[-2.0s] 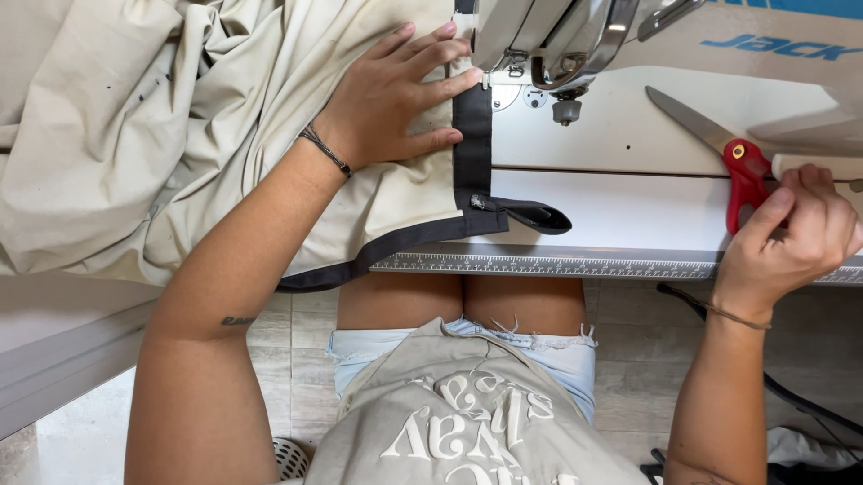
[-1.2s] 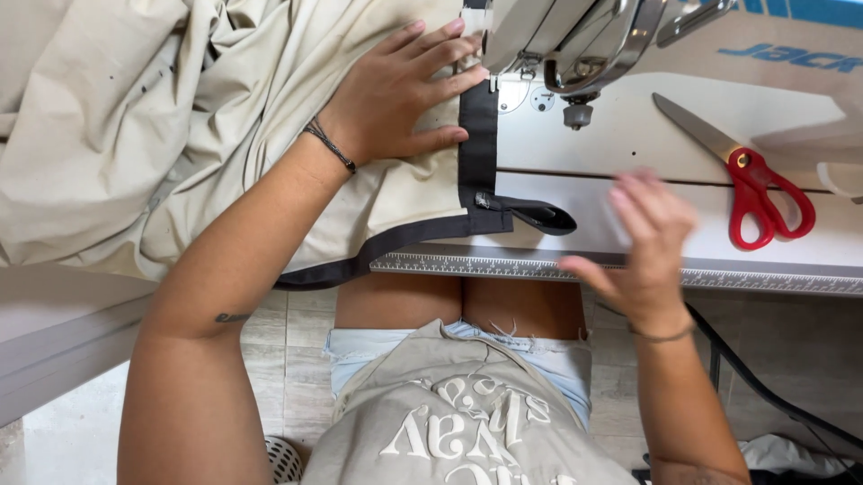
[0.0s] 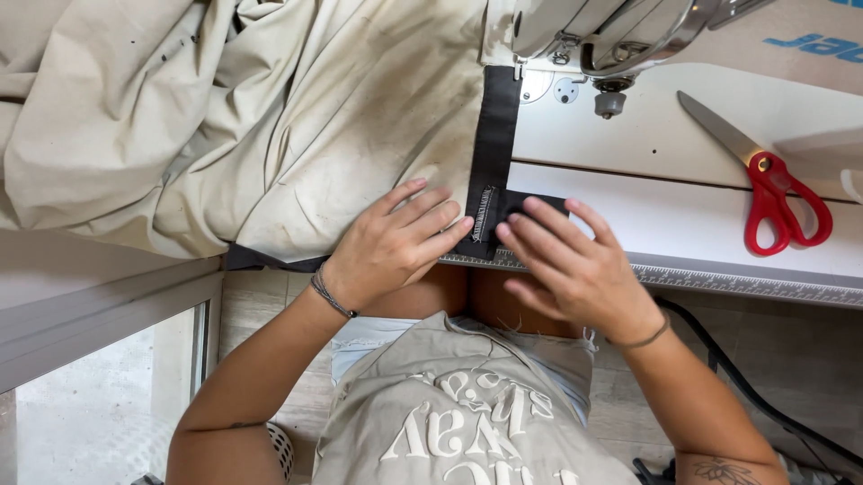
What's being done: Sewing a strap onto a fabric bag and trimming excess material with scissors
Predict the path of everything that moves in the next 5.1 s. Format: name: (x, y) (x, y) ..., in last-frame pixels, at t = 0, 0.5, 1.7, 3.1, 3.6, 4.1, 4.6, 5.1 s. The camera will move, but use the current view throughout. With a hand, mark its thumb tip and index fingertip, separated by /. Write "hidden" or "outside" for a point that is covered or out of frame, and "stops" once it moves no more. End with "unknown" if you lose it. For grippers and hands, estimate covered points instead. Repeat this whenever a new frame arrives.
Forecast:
beige and black fabric bag with strap loops: (256, 124) (261, 123) (269, 114) (260, 102) (261, 102) (264, 112) stops
left hand: (453, 239)/(467, 221) (497, 167)/(511, 96) (487, 159)/(506, 62) (487, 197)/(500, 169) (485, 202)/(508, 171) (483, 181)/(506, 150) (484, 160)/(506, 132) (489, 142)/(508, 116)
right hand: (504, 274)/(496, 235) (472, 269)/(482, 237) (472, 259)/(493, 211) (555, 197)/(534, 190) (566, 192)/(538, 175) (565, 182)/(539, 159) (569, 167)/(545, 143) (571, 157)/(552, 130)

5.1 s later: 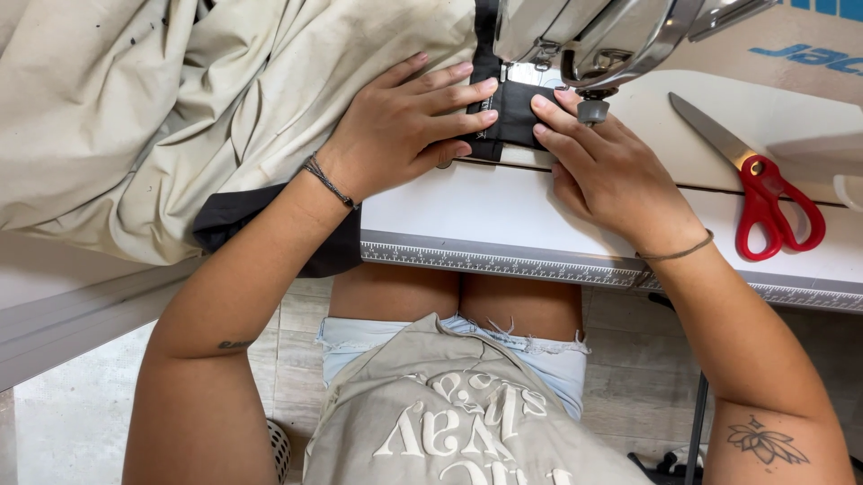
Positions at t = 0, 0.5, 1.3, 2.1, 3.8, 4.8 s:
beige and black fabric bag with strap loops: (236, 115) (233, 109) (223, 104) (219, 93) (210, 83) (180, 75)
red-handled scissors: (754, 167) (754, 167) (754, 167) (754, 167) (754, 167) (733, 192)
left hand: (473, 145)/(493, 119) (476, 129)/(493, 101) (474, 118)/(493, 88) (475, 98)/(493, 66) (476, 82)/(490, 55) (479, 84)/(485, 54)
right hand: (558, 160)/(539, 133) (550, 155)/(544, 115) (528, 161)/(508, 123) (518, 167)/(514, 98) (785, 232)/(829, 218) (738, 250)/(766, 255)

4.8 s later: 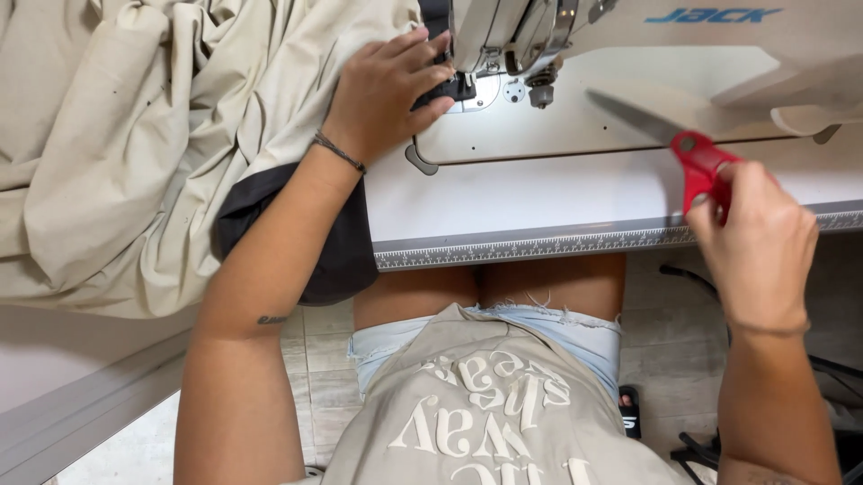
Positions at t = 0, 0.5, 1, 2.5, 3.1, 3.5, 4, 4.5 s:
beige and black fabric bag with strap loops: (202, 141) (149, 151) (124, 162) (134, 174) (152, 161) (198, 219) (140, 216) (192, 235)
red-handled scissors: (686, 144) (471, 204) (403, 166) (432, 159) (641, 163) (615, 166) stops
left hand: (450, 100)/(449, 75) (354, 109)/(348, 83) (336, 78)/(328, 56) (344, 81)/(338, 75) (287, 167)/(307, 162) (402, 418)/(421, 401) (323, 304)/(248, 236) (426, 394)/(410, 391)
right hand: (708, 195)/(732, 194) (511, 224)/(504, 267) (430, 181)/(445, 226) (439, 200)/(452, 204) (663, 213)/(671, 184) (437, 186)/(450, 160) (372, 406)/(359, 382) (345, 155)/(352, 102)

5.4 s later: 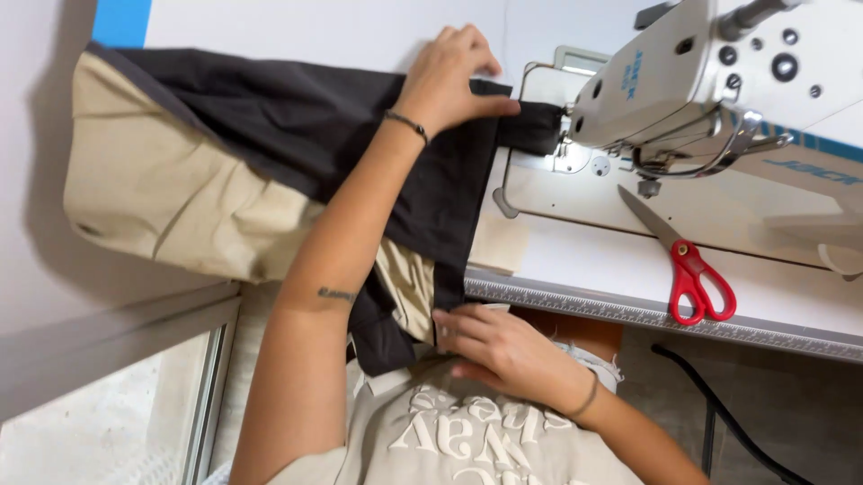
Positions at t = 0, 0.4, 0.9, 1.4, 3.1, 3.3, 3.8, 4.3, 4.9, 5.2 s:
beige and black fabric bag with strap loops: (290, 175) (283, 174) (283, 174) (283, 174) (283, 174) (283, 174) (290, 211) (298, 229) (254, 253) (255, 293)
red-handled scissors: (681, 251) (681, 251) (676, 256) (577, 295) (720, 268) stops
left hand: (517, 110)/(492, 76) (528, 74)/(521, 84) (500, 35)/(502, 60) (481, 22)/(487, 57) (393, 5)/outside (354, 19)/outside (270, 144)/(263, 124) (465, 337)/(410, 293) (202, 400)/(226, 328) (155, 434)/(139, 410)
right hand: (450, 371)/(443, 339) (686, 275)/(714, 255) (671, 304)/(688, 301) (570, 343)/(570, 337) (731, 318)/(746, 299) (662, 279)/(664, 266) (456, 160)/(487, 100) (431, 176)/(424, 134) (398, 232)/(375, 213) (315, 214)/(331, 214)

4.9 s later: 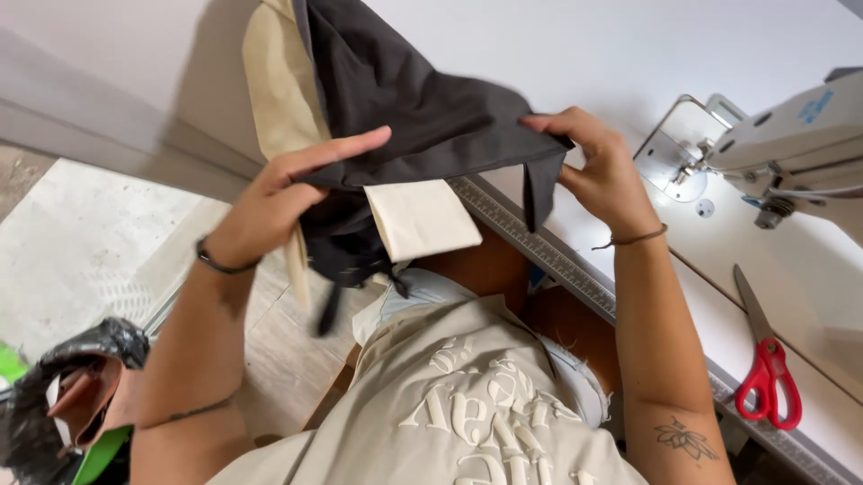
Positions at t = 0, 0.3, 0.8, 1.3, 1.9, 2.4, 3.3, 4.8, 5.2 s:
beige and black fabric bag with strap loops: (384, 128) (358, 166) (406, 179) (534, 219) (576, 305) (563, 239) (563, 286) (551, 293) (550, 294)
red-handled scissors: (769, 348) (769, 348) (769, 348) (769, 348) (769, 348) (769, 348) (780, 351) (700, 400) (704, 408)
left hand: (334, 187)/(387, 141) (262, 206)/(258, 181) (317, 202)/(338, 234) (364, 198)/(364, 170) (374, 178)/(385, 174) unknown
right hand: (540, 153)/(535, 125) (514, 84)/(506, 103) (588, 68)/(585, 103) (754, 184)/(733, 227) outside/(860, 381) (775, 351)/(785, 349) (776, 400)/(798, 390) (716, 439)/(661, 437) (742, 455)/(670, 456)

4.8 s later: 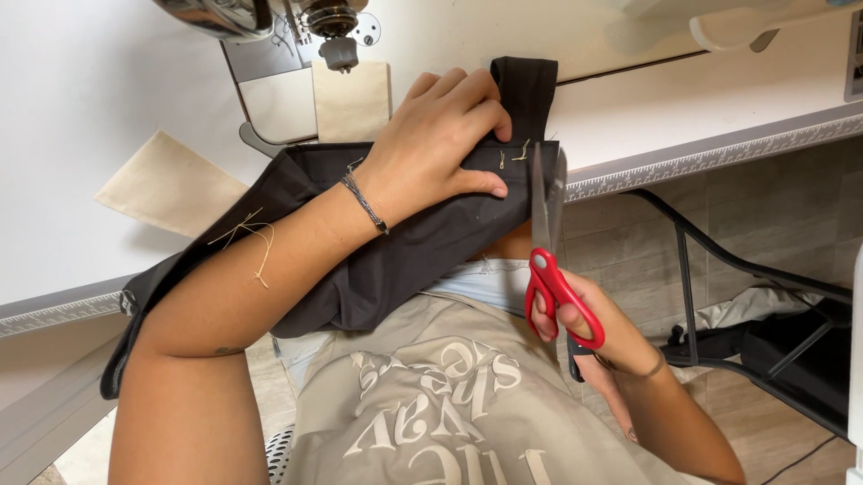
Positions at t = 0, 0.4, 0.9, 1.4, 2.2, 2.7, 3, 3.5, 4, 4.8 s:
red-handled scissors: (542, 261) (547, 275) (533, 261) (532, 252) (550, 240) (541, 247) (538, 248) (538, 278) (554, 276) (548, 264)
left hand: (505, 203)/(497, 135) (511, 202)/(500, 139) (511, 200)/(499, 139) (508, 201)/(496, 140) (523, 164)/(505, 156) (514, 157)/(504, 152) (529, 173)/(511, 147) (520, 136)/(505, 139) (500, 171)/(506, 136) (496, 179)/(506, 134)
right hand: (570, 311)/(547, 316) (602, 310)/(561, 336) (554, 310)/(540, 313) (543, 302)/(538, 301) (549, 291)/(549, 291) (536, 291)/(545, 300) (534, 290)/(542, 300) (589, 313)/(553, 332) (607, 317)/(568, 334) (594, 311)/(562, 323)

